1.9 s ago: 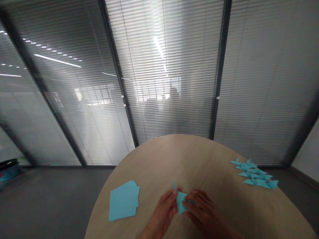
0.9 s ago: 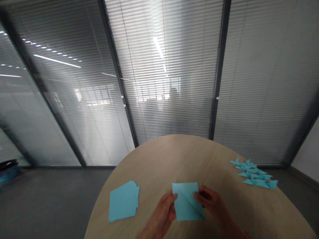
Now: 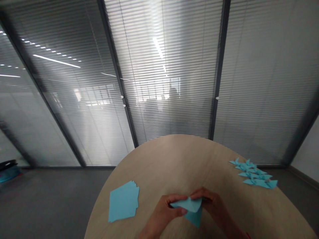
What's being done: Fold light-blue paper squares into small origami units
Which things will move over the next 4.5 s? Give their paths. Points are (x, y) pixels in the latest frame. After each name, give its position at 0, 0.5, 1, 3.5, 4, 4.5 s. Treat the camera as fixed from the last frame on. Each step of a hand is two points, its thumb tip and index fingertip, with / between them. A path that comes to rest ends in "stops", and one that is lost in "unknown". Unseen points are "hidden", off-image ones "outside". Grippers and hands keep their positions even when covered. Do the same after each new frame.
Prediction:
light-blue origami paper sheet: (191, 208) (189, 206) (187, 206) (180, 200) (185, 205) (184, 207)
left hand: (186, 210)/(187, 199) (184, 202)/(183, 195) (188, 205)/(189, 204) (177, 194)/(180, 191) (178, 196)/(181, 190) (179, 196)/(185, 196)
right hand: (195, 199)/(191, 202) (199, 201)/(190, 197) (190, 206)/(186, 206) (187, 210)/(186, 199) (191, 200)/(188, 200) (191, 197)/(190, 199)

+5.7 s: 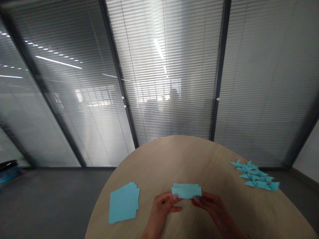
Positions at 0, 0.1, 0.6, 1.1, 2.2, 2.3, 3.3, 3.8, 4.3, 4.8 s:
light-blue origami paper sheet: (187, 191) (187, 191) (186, 200) (187, 202) (187, 204) (187, 204) (190, 215) (190, 214) (190, 207) (191, 204)
left hand: (178, 195)/(182, 199) (180, 198)/(181, 200) (185, 203)/(178, 205) (184, 201)/(181, 192) (182, 199)/(180, 194) (182, 199)/(179, 193) (184, 204)/(185, 201) (184, 203)/(184, 197) (189, 208)/(181, 195) (180, 197)/(186, 205)
right hand: (195, 198)/(190, 198) (194, 199)/(190, 198) (192, 199)/(197, 201) (192, 200)/(191, 197) (193, 199)/(191, 197) (193, 199)/(191, 198) (191, 205)/(189, 208) (191, 204)/(190, 209) (192, 200)/(191, 203) (194, 198)/(192, 202)

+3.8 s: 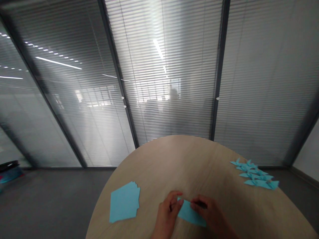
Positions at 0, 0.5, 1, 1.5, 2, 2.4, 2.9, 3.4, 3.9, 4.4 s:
light-blue origami paper sheet: (190, 213) (190, 206) (191, 203) (189, 205) (189, 205) (188, 204) (188, 201) (190, 197) (182, 200) (182, 199)
left hand: (184, 202)/(183, 196) (188, 207)/(181, 194) (180, 196)/(185, 204) (189, 204)/(195, 224) (191, 207)/(200, 225) (194, 212)/(202, 229) (197, 213)/(201, 230) (193, 213)/(197, 227) (178, 193)/(182, 202) (185, 201)/(187, 205)
right hand: (191, 203)/(190, 208) (192, 199)/(191, 202) (194, 197)/(192, 201) (192, 198)/(191, 203) (192, 199)/(191, 203) (192, 200)/(191, 204) (193, 199)/(192, 204) (194, 197)/(194, 199) (192, 201)/(188, 192) (188, 211)/(185, 213)

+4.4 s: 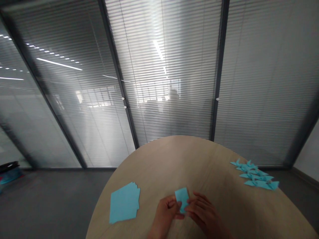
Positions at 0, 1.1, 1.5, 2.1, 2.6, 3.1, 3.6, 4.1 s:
light-blue origami paper sheet: (182, 199) (193, 215) (194, 218) (195, 213) (194, 210) (193, 214) (191, 204) (189, 199)
left hand: (185, 201)/(188, 206) (192, 209)/(196, 217) (193, 212)/(197, 219) (195, 214)/(196, 217) (189, 212)/(194, 220) (190, 218)/(192, 228) (187, 210)/(190, 221) (187, 205)/(190, 214)
right hand: (188, 212)/(186, 213) (190, 204)/(189, 209) (189, 206)/(189, 211) (192, 201)/(192, 207) (193, 199)/(194, 206) (191, 203)/(191, 211) (187, 212)/(187, 195) (188, 208)/(189, 198)

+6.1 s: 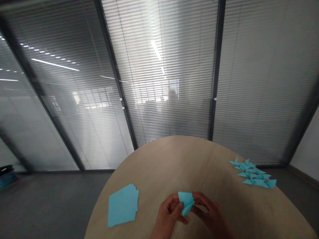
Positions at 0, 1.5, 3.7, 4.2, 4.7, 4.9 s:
light-blue origami paper sheet: (186, 202) (185, 205) (184, 212) (180, 217) (179, 218) (179, 219)
left hand: (186, 203)/(187, 202) (176, 199)/(179, 192) unknown
right hand: (189, 206)/(187, 200) (190, 201)/(196, 208) (195, 207)/(187, 204) (194, 217)/(182, 212) (193, 219)/(182, 215) (192, 219)/(181, 216)

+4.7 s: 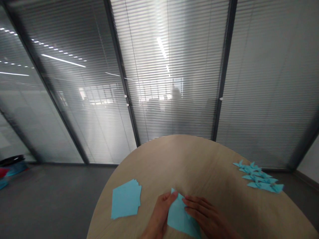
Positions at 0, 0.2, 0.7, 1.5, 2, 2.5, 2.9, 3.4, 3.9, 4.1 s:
light-blue origami paper sheet: (181, 215) (181, 216) (185, 218) (186, 221) (186, 221) (185, 222) (186, 222) (185, 221) (181, 216) (184, 219)
left hand: (177, 193)/(179, 201) (181, 195)/(181, 205) (185, 199)/(182, 211) (183, 196)/(183, 205) (183, 195)/(185, 204) (180, 193)/(182, 205) (186, 199)/(180, 212) (185, 199)/(178, 212) (180, 193)/(174, 206) (185, 199)/(179, 211)
right hand: (195, 217)/(184, 212) (194, 217)/(183, 214) (188, 208)/(188, 209) (188, 210)/(192, 218) (187, 210)/(191, 217) unknown

